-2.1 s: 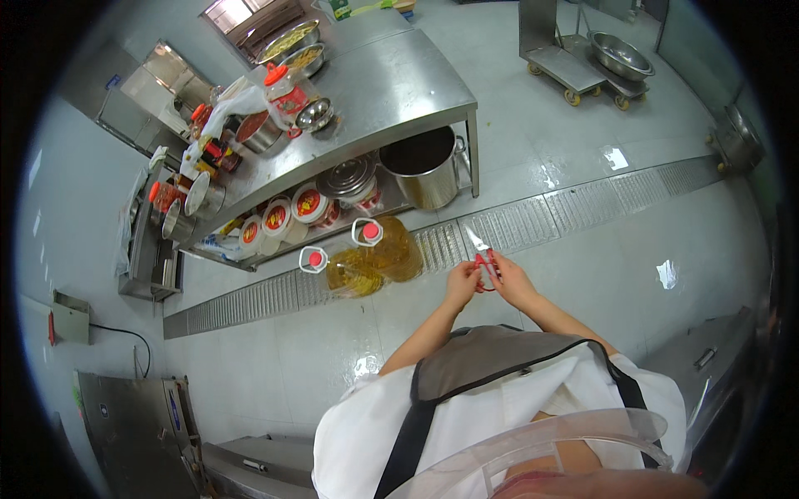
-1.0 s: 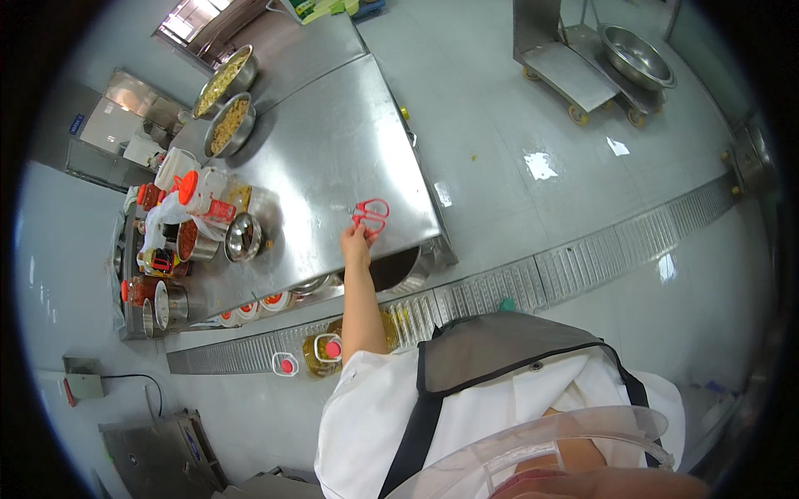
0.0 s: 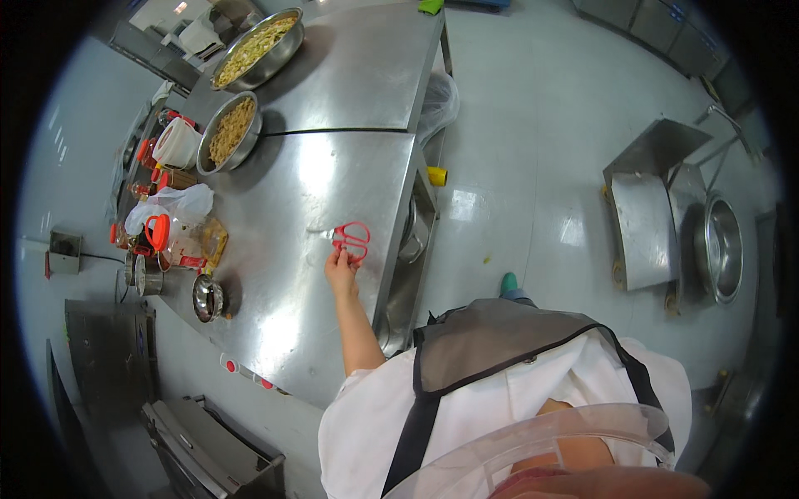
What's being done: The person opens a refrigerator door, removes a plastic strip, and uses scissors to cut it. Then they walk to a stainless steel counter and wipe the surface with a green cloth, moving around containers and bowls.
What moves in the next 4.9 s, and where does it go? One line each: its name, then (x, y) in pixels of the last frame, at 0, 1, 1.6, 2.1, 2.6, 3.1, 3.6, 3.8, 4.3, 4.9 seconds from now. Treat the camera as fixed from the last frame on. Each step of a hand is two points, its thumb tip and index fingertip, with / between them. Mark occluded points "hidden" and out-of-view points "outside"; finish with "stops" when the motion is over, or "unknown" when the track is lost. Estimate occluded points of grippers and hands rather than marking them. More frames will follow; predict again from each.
red-handled scissors: (343, 238) (343, 171) (383, 202) (383, 191) (423, 236) (386, 194) (431, 197) (425, 193) (467, 196) (502, 197)
green cloth: (432, 5) (432, 5) outside (393, 78) (388, 27) (361, 82) (295, 90) (347, 112) (294, 147) (271, 163)
left hand: (342, 254)/(344, 253) (347, 177)/(348, 177) (397, 203)/(387, 209) (395, 194)/(392, 196) (435, 236)/(433, 242) (397, 193)/(394, 196) (441, 192)/(440, 194) (440, 188)/(437, 191) (479, 189)/(476, 191) (511, 189)/(507, 192)
right hand: (583, 322)/(586, 326) (460, 37)/(468, 26) (425, 11)/(430, 5) (391, 98)/(380, 96) (387, 37)/(383, 30) (368, 94)/(359, 95) (302, 99)/(300, 100) (356, 123)/(351, 128) (310, 155)/(300, 159) (281, 174)/(274, 176)

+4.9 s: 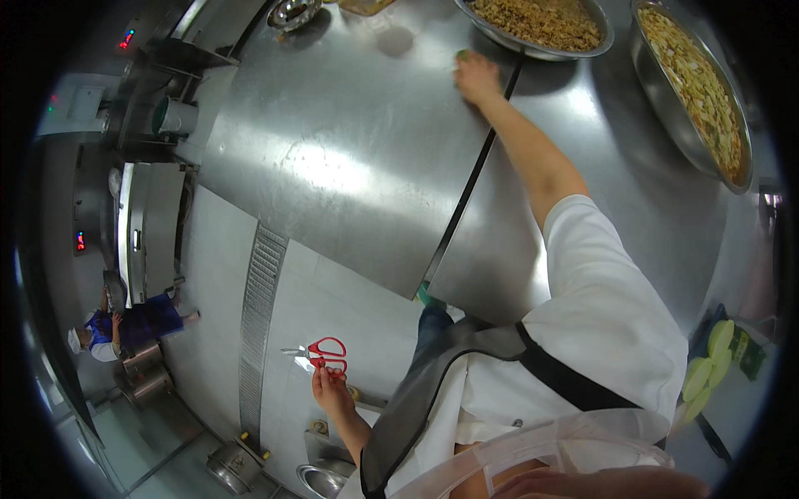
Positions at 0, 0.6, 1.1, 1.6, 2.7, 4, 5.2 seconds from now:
red-handled scissors: (318, 356) (312, 323) (304, 315) (303, 322) (278, 336) (213, 296) (220, 305)
green cloth: (467, 64) (542, 154) (495, 212) (435, 277) (479, 157) (299, 177) (424, 109)
left hand: (320, 367)/(323, 362) (309, 336)/(313, 330) (301, 331)/(305, 325) (301, 334)/(304, 329) (277, 351)/(280, 345) (211, 304)/(213, 300) (218, 315)/(220, 312)
right hand: (453, 78)/(454, 66) (529, 164)/(529, 153) (490, 218)/(488, 203) (440, 263)/(438, 247) (468, 140)/(475, 135) (304, 189)/(304, 175) (414, 112)/(429, 98)

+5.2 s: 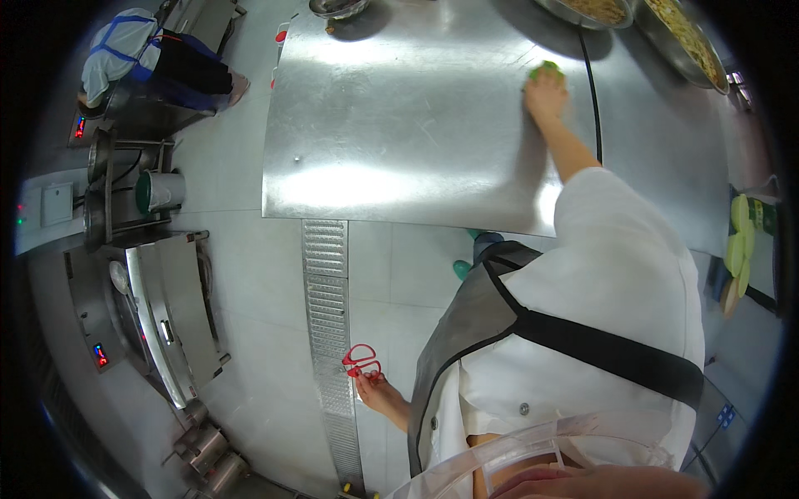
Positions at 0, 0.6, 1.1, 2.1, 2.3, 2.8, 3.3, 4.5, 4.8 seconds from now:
red-handled scissors: (356, 363) (347, 323) (339, 300) (370, 343) (386, 361) (339, 337) (302, 334) (299, 183) (307, 170)
green cloth: (546, 76) (491, 34) (352, 109) (312, 43) (296, 44) (299, 170) (314, 212) (440, 96) (409, 133)
left hand: (359, 375)/(359, 370) (347, 342)/(349, 338) (344, 323)/(347, 321) (378, 361)/(379, 355) (394, 376)/(395, 371) (349, 351)/(350, 345) (310, 342)/(310, 334) (299, 188)/(304, 184) (315, 181)/(318, 158)
right hand: (523, 80)/(532, 66) (481, 45)/(483, 32) (361, 112)/(355, 107) (307, 50)/(305, 35) (296, 55)/(288, 48) (310, 171)/(301, 171) (329, 216)/(311, 211) (432, 108)/(439, 91) (406, 146)/(414, 126)

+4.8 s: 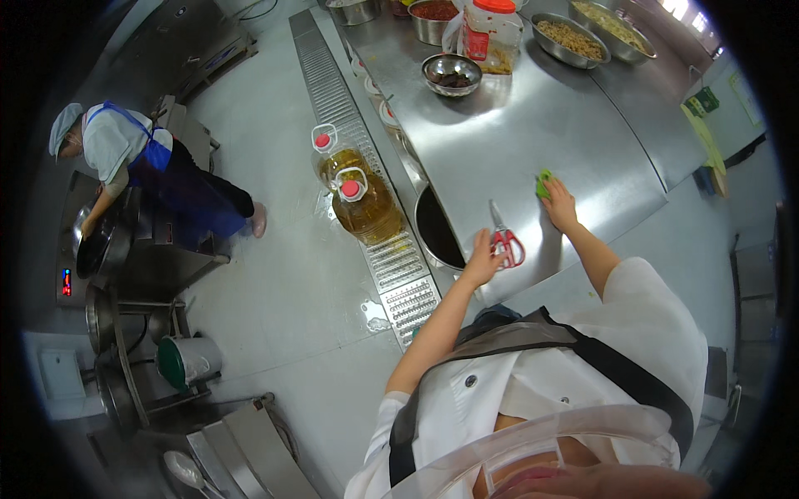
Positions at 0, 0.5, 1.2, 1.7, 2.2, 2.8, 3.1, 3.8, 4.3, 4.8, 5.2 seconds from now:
green cloth: (544, 186) (502, 142) (434, 106) (433, 112) (395, 76) (429, 84) (397, 44) (426, 37) (400, 36) (389, 34) (366, 40)
left hand: (500, 252)/(488, 231) (362, 291)/(359, 290) (269, 295)/(272, 300) (246, 245)/(248, 249) (235, 211)/(237, 215) (243, 167)/(244, 171) (248, 129)/(248, 133) (243, 123)/(243, 125) (277, 77)/(278, 80) (328, 11)/(331, 16) (335, 13)/(337, 13)
right hand: (545, 197)/(546, 179) (496, 146)/(504, 134) (423, 108)/(434, 98) (426, 112)/(440, 105) (386, 77)/(396, 72) (422, 80)/(436, 77) (388, 47)/(398, 41) (420, 38)/(431, 35) (393, 39)/(402, 34) (380, 37)/(389, 31) (361, 45)/(369, 39)

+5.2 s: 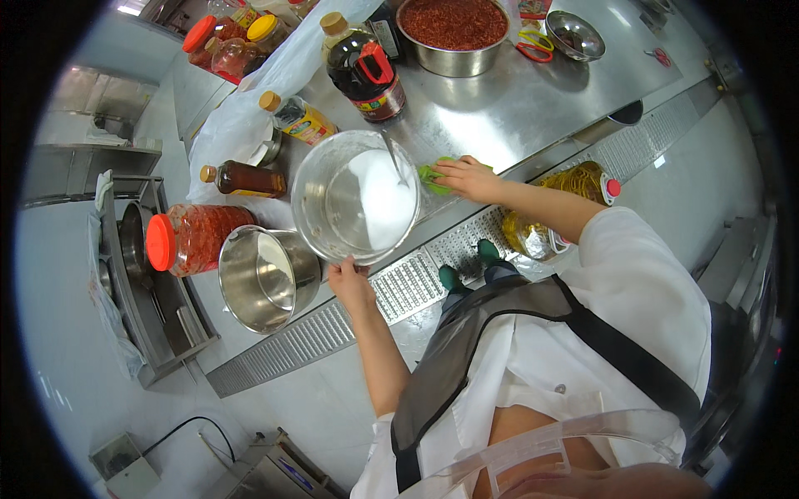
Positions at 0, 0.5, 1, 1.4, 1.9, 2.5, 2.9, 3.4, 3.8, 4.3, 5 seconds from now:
green cloth: (438, 177) (417, 87) (355, 157) (386, 190) (555, 101) (513, 69) (517, 122) (477, 199) (382, 178) (312, 169) (297, 221)
steel pot of white granules: (356, 197) (367, 264) (367, 265) (364, 263) (388, 197) (439, 140) (448, 127) (438, 131) stops
steel pot of pale yellow powder: (268, 277) (268, 277) (268, 277) (268, 277) (268, 277) (268, 277) (268, 277) (268, 277) (261, 279) (269, 301) (268, 314)
left hand: (349, 258)/(347, 255) (376, 329)/(367, 322) (376, 331)/(367, 324) (366, 331)/(359, 326) (359, 264)/(355, 262) (401, 202)/(397, 194) (415, 174)/(413, 172) (397, 211)/(401, 205) (285, 327)/(293, 324) (298, 337)/(296, 338) (289, 356)/(288, 359)
right hand: (450, 184)/(435, 171) (417, 101)/(412, 84) (355, 171)/(342, 163) (387, 211)/(372, 205) (548, 108)/(551, 96) (506, 77)/(508, 64) (512, 138)/(511, 121) (486, 216)/(473, 196) (379, 190)/(370, 173) (316, 183)/(306, 169) (306, 234)/(292, 228)

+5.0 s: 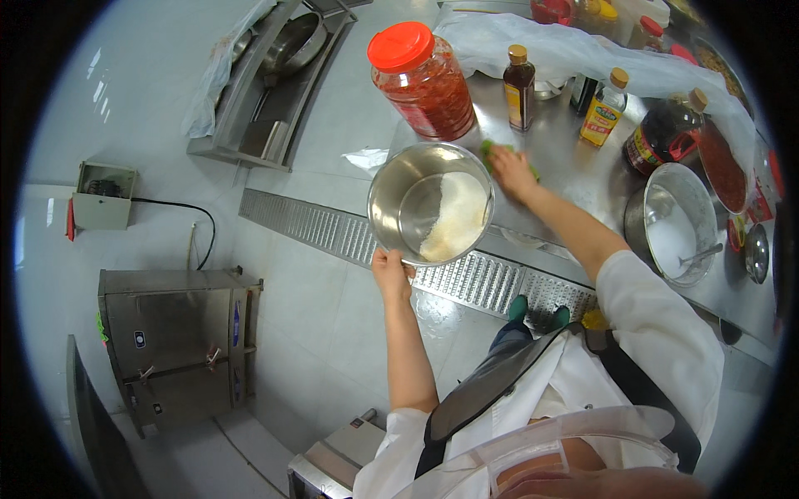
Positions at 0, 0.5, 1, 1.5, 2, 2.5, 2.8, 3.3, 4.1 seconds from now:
green cloth: (501, 158) (555, 172) (585, 228) (586, 250) (516, 208) (500, 126) (456, 192) (479, 185) (419, 148)
steel pot of pale yellow powder: (431, 203) (431, 205) (473, 185) (586, 172) stops
large red-lidded jar of chopped chili: (422, 84) (422, 84) (422, 84) (422, 84) (422, 84) (422, 84) (422, 84) (436, 81) (461, 83)
left hand: (397, 253)/(395, 254) (393, 251)/(386, 253) (432, 228)/(423, 227) (552, 202)/(545, 206) (418, 313)/(419, 311) (380, 264)/(382, 264) (377, 126)/(385, 119) (405, 105)/(413, 100) (347, 269)/(347, 269)
right hand: (497, 175)/(491, 159) (547, 186)/(544, 169) (579, 246)/(580, 225) (581, 267)/(582, 246) (512, 228)/(514, 202) (487, 135)/(497, 118) (453, 204)/(452, 185) (468, 198)/(473, 177) (412, 163)/(409, 148)

